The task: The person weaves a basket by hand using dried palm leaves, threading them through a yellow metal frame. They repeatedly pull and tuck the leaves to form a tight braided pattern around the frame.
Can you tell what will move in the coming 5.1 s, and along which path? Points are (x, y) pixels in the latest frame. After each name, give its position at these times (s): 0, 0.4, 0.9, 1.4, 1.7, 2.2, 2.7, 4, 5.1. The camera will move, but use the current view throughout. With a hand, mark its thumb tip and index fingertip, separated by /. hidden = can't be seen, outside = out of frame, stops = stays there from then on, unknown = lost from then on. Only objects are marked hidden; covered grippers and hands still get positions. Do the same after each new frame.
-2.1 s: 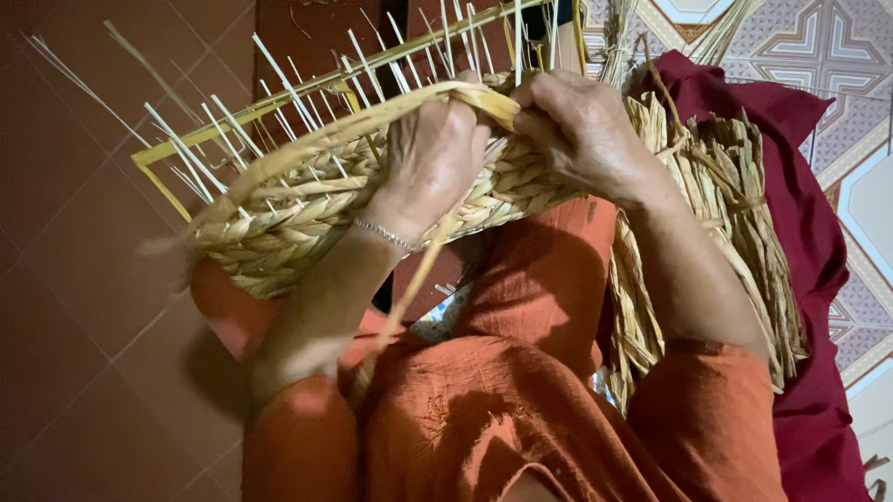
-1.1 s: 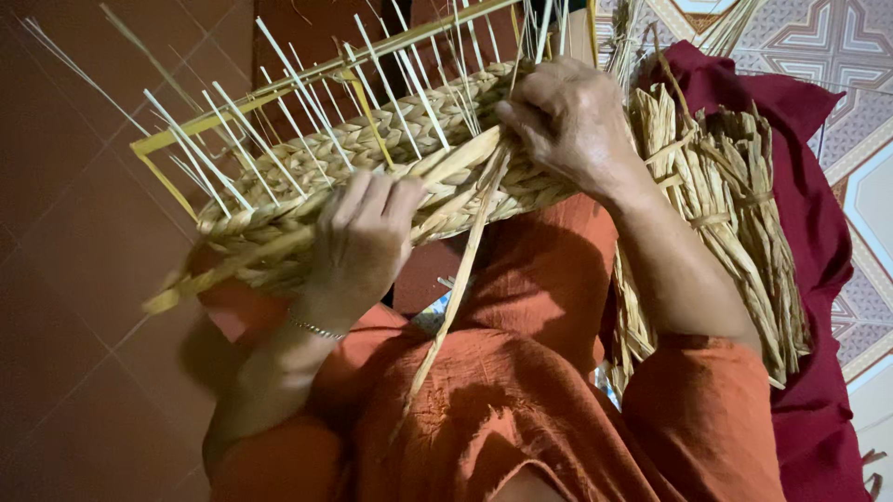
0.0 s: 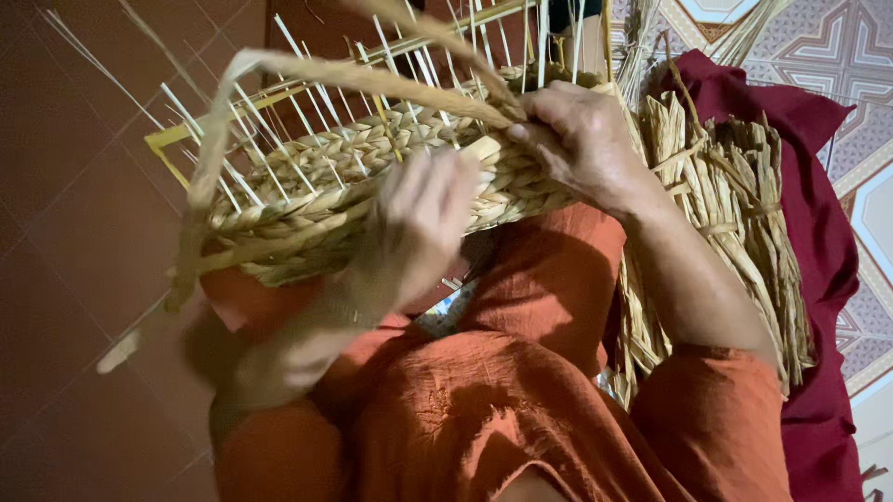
woven basket on yellow metal frame: (384, 160) (382, 165) (408, 164) (407, 164) (412, 159) (408, 143) (415, 160) stops
long wide dried palm leaf: (300, 243) (299, 245) hidden hidden hidden (337, 147) (338, 171) (317, 212) hidden
thin dried palm leaf: (433, 31) (498, 30) (487, 185) (483, 179) (483, 179) hidden hidden (432, 202) (324, 113)
left hand: (473, 155)/(475, 142) (483, 131)/(480, 136) (449, 163)/(424, 113) (402, 214)/(394, 190) (431, 220)/(416, 193) (425, 155)/(427, 135) (450, 120)/(450, 107) (408, 264)/(383, 218) (458, 203)/(456, 195)
right hand: (514, 123)/(525, 129) (520, 123)/(518, 116) (504, 155)/(502, 143) (485, 102)/(508, 64) (458, 120)/(460, 106) (480, 118)/(483, 121) (497, 118)/(502, 114) (443, 119)/(446, 113) (447, 118)/(455, 127)

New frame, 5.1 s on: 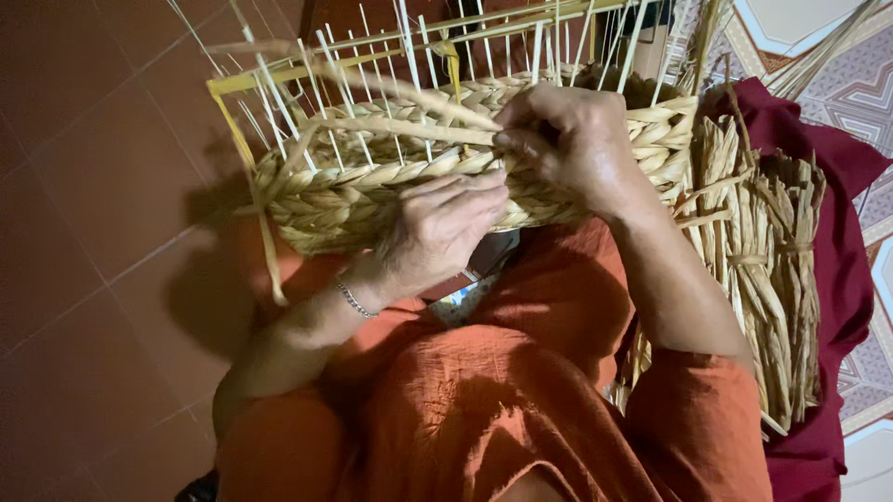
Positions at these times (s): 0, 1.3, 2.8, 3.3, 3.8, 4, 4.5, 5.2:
long wide dried palm leaf: hidden hidden (471, 93) (440, 97) (463, 94) (456, 99) (400, 115) (233, 184)
thin dried palm leaf: (384, 86) hidden hidden (377, 233) stops
left hand: (506, 200)/(505, 191) (486, 155)/(491, 133) (419, 141)/(426, 117) (366, 166)/(363, 176) (368, 159)/(379, 160) (289, 193)/(299, 193) (267, 202)/(268, 190) (185, 196)/(188, 191)
right hand: (504, 112)/(510, 122) (500, 109)/(501, 86) (515, 97)/(526, 48) (499, 115)/(502, 104) (522, 115)/(526, 101) (684, 95)/(683, 85) (676, 97)/(676, 83) (659, 98)/(666, 84)

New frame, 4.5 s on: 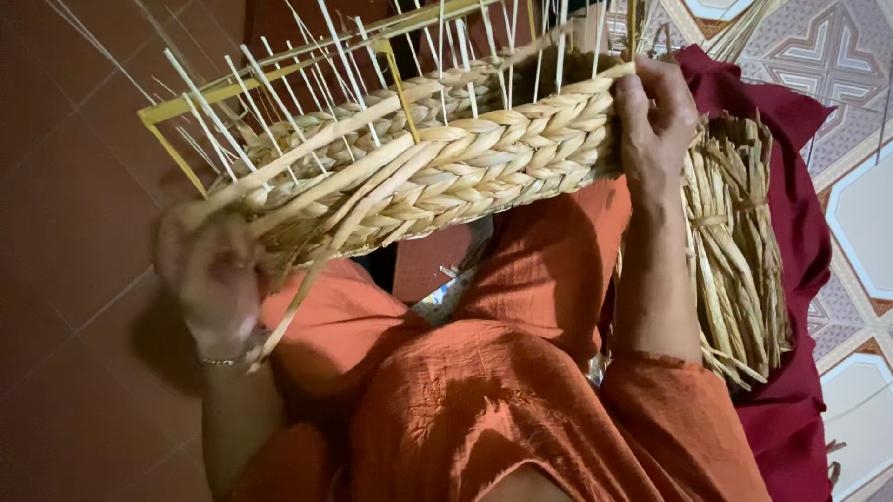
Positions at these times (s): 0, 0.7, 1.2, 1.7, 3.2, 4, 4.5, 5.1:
woven basket on yellow metal frame: (419, 146) (440, 139) (431, 137) (444, 134) (439, 124) (447, 124) (435, 130) (444, 124)
long wide dried palm leaf: (356, 123) (189, 212) (290, 195) (304, 145) (354, 166) (276, 91) (322, 166) (280, 199)
thin dried palm leaf: (342, 234) (342, 234) (320, 254) (306, 84) (389, 206) (368, 189) (345, 233) (368, 196)
left hand: (227, 228)/(226, 215) (138, 230)/(141, 225) (175, 266)/(206, 262) (394, 130)/(395, 122) (362, 234)/(342, 223) (344, 131)/(364, 136) (308, 178)/(281, 172) (361, 221)/(341, 193)
right hand: (631, 77)/(629, 62) (613, 81)/(617, 66) (426, 143)/(418, 135) (437, 135)/(429, 114) (385, 125)/(373, 107) (409, 122)/(404, 127) (397, 118)/(408, 133) (369, 131)/(380, 124)

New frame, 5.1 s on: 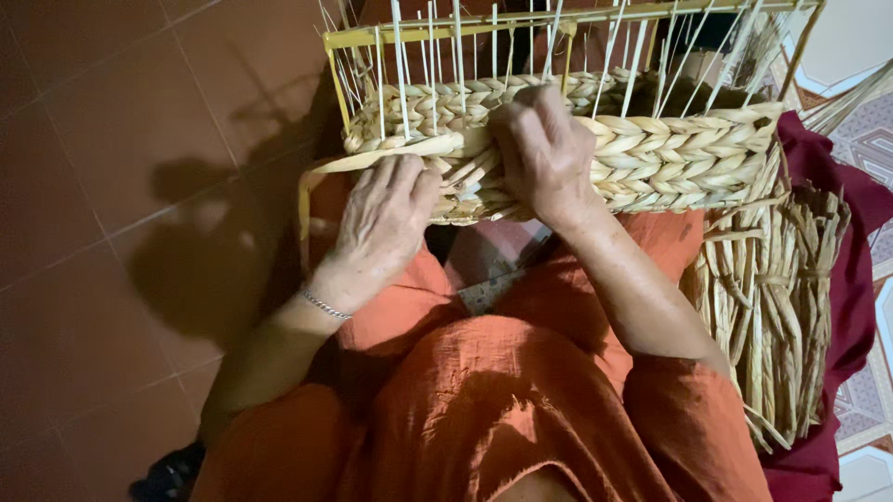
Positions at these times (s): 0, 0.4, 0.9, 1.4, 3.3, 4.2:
woven basket on yellow metal frame: (558, 125) (561, 126) (563, 132) (570, 129) (593, 124) (550, 116)
long wide dried palm leaf: (377, 156) (429, 144) hidden hidden hidden hidden
thin dried palm leaf: (467, 174) (435, 125) (428, 58) (421, 197) hidden hidden
flat dried palm leaf: hidden hidden hidden hidden (588, 117) (327, 148)
left hand: (439, 199)/(429, 167) (427, 140)/(411, 126) (458, 112)/(464, 116) (434, 147)/(416, 125) (464, 173)/(416, 126) (463, 120)/(452, 116)
right hand: (479, 115)/(494, 111) (490, 127)/(486, 123) (501, 125)/(493, 128) (473, 147)/(490, 150) (547, 122)/(532, 115) (486, 132)/(500, 130)

